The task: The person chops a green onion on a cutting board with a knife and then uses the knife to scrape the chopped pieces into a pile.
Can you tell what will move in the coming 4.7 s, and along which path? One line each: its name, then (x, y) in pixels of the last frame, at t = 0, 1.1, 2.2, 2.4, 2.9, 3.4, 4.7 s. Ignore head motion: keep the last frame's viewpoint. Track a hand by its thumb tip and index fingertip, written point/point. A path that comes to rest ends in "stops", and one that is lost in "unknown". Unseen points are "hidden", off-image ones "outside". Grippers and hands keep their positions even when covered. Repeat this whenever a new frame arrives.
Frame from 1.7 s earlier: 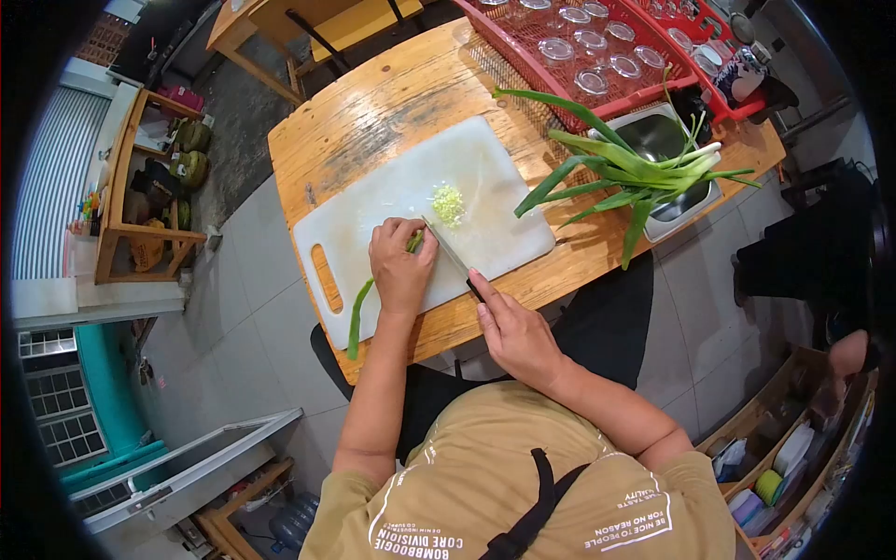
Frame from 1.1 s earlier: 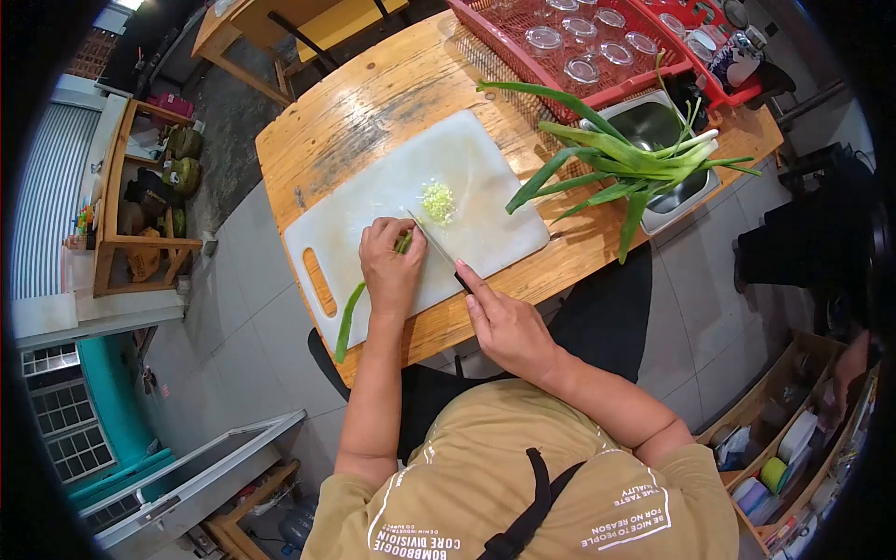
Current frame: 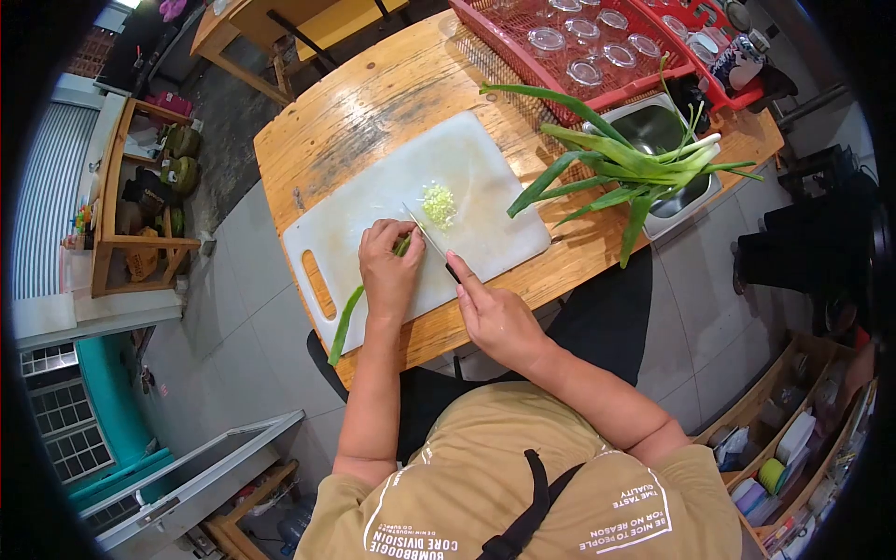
black-handled kitchen knife: (440, 252) (455, 264) stops
right hand: (460, 291)/(453, 247) (479, 302)/(472, 258) (475, 304)/(469, 261) stops

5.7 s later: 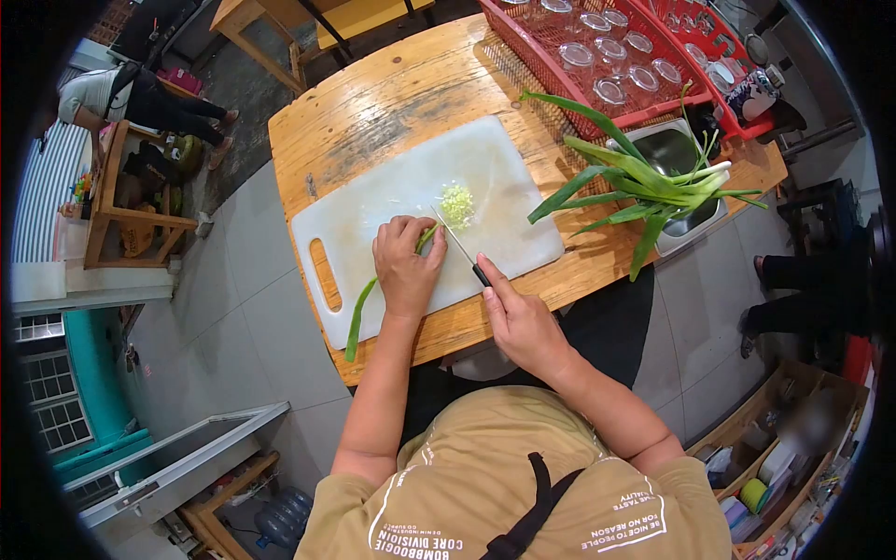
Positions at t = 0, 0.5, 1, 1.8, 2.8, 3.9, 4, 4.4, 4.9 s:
black-handled kitchen knife: (465, 253) (478, 270) (474, 268) (468, 259) (464, 263) (454, 246) (458, 252) (456, 251) (453, 247)
right hand: (485, 292)/(482, 251) (500, 309)/(496, 265) (495, 308)/(492, 264) (486, 296)/(483, 252) (489, 305)/(482, 260) (475, 289)/(472, 245) (478, 295)/(474, 250) (475, 292)/(471, 246) (473, 289)/(468, 245)

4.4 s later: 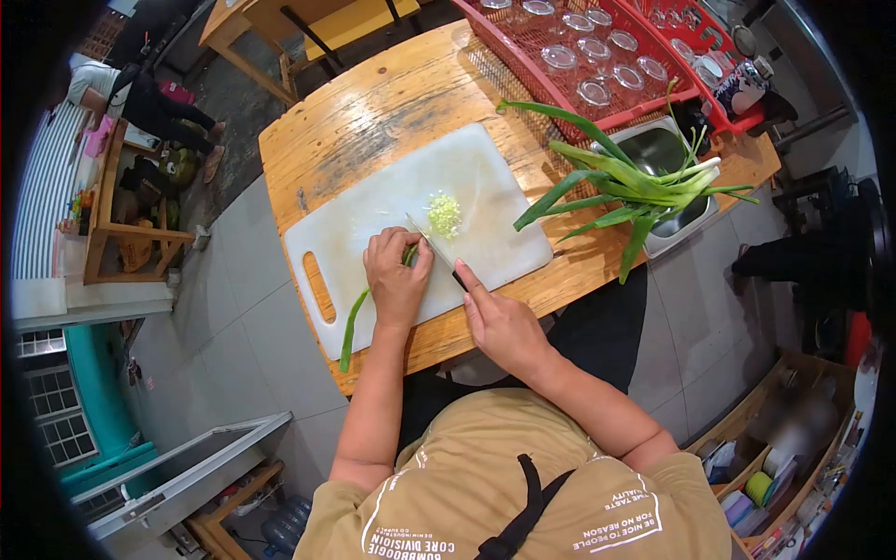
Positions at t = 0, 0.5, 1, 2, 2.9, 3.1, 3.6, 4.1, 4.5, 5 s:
black-handled kitchen knife: (444, 260) (441, 257) (446, 262) (441, 259) (459, 268) (464, 274) (470, 278) (469, 277) (459, 271) (461, 275)
single green onion stalk: (361, 298) (362, 299) (362, 299) (361, 299) (362, 312) (419, 249) (420, 252) (361, 306) stops
left hand: (421, 241)/(415, 238) (422, 240)/(416, 238) (422, 240)/(416, 239) (421, 240)/(414, 236) (410, 243)/(427, 229) (405, 238)/(419, 226) (399, 240)/(407, 230) (433, 244)/(423, 233) stops
right hand: (465, 300)/(459, 255) (463, 298)/(455, 255) (467, 298)/(461, 256) (463, 299)/(455, 256) (479, 310)/(466, 272) (488, 318)/(476, 281) (494, 313)/(488, 275) (493, 309)/(487, 272) (481, 303)/(475, 266) (484, 312)/(477, 273)

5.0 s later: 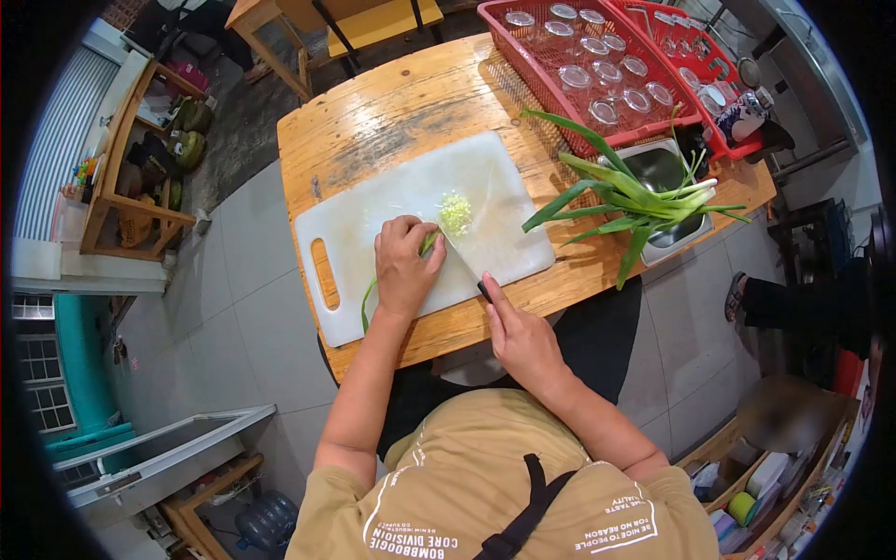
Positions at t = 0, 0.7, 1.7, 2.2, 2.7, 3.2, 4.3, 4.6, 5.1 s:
black-handled kitchen knife: (469, 270) (461, 261) (468, 273) (459, 260) (456, 255) (480, 234) (481, 244) stops
left hand: (439, 235)/(433, 226) (437, 240)/(432, 228) (434, 237)/(427, 227) (426, 240)/(420, 233) (426, 242)/(420, 231) (433, 222)/(431, 208) (428, 218)/(423, 182) (432, 228)/(427, 218) (440, 229)/(429, 223)
right hand: (488, 308)/(484, 269) (476, 293)/(475, 255) (487, 308)/(483, 269) (476, 292)/(474, 254) (475, 289)/(471, 255) (501, 270)/(498, 237) (504, 280)/(502, 247) stops

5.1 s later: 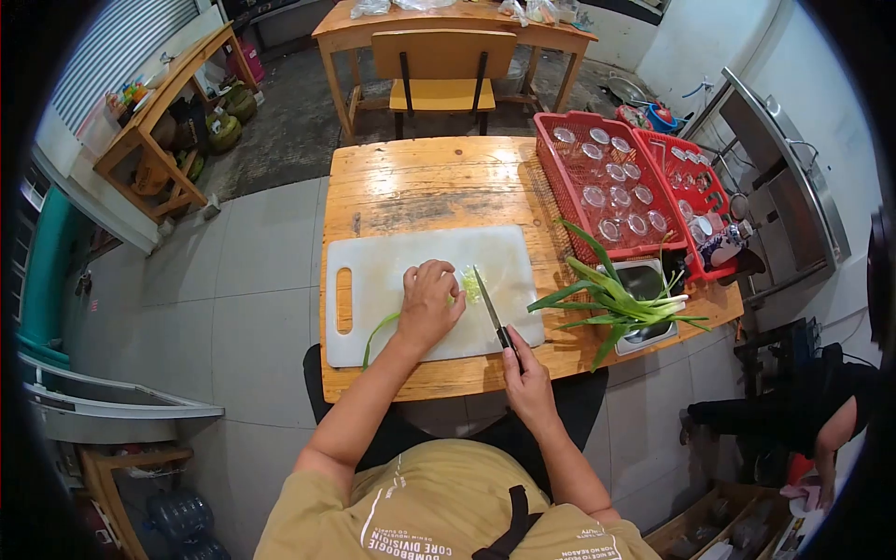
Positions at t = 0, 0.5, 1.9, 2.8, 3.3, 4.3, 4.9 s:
black-handled kitchen knife: (493, 312) (497, 314) (475, 330) (474, 329) (471, 324) (465, 313) (473, 330)
right hand: (505, 346)/(509, 322) (509, 350)/(511, 330) (486, 363)/(489, 335) (484, 363)/(487, 334) (478, 357)/(484, 327) (472, 347)/(477, 317) (482, 360)/(486, 333)

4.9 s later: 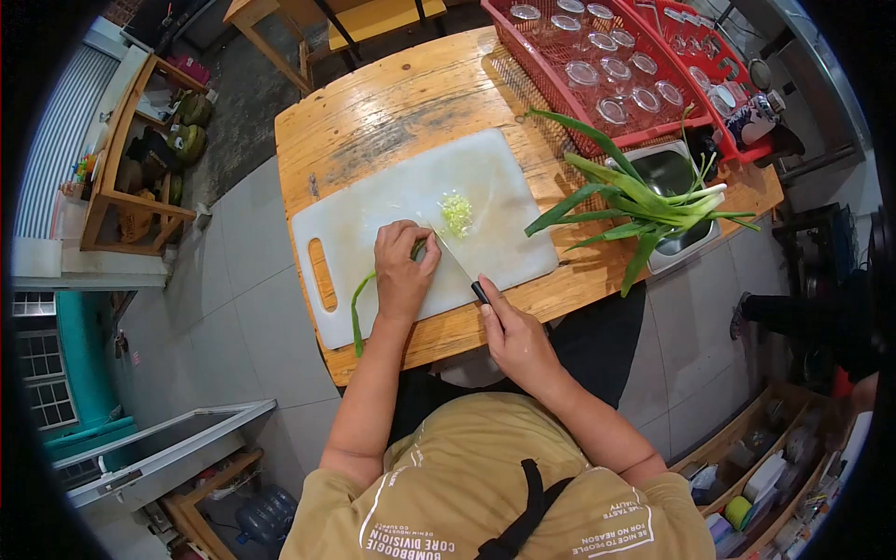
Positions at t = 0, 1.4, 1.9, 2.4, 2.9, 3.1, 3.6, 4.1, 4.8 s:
right hand: (484, 307)/(482, 272) (487, 307)/(485, 272) (483, 301)/(483, 265) (499, 317)/(499, 279) (493, 316)/(494, 277) (491, 324)/(492, 285) (481, 311)/(482, 271) (488, 325)/(492, 281) (488, 326)/(491, 284)

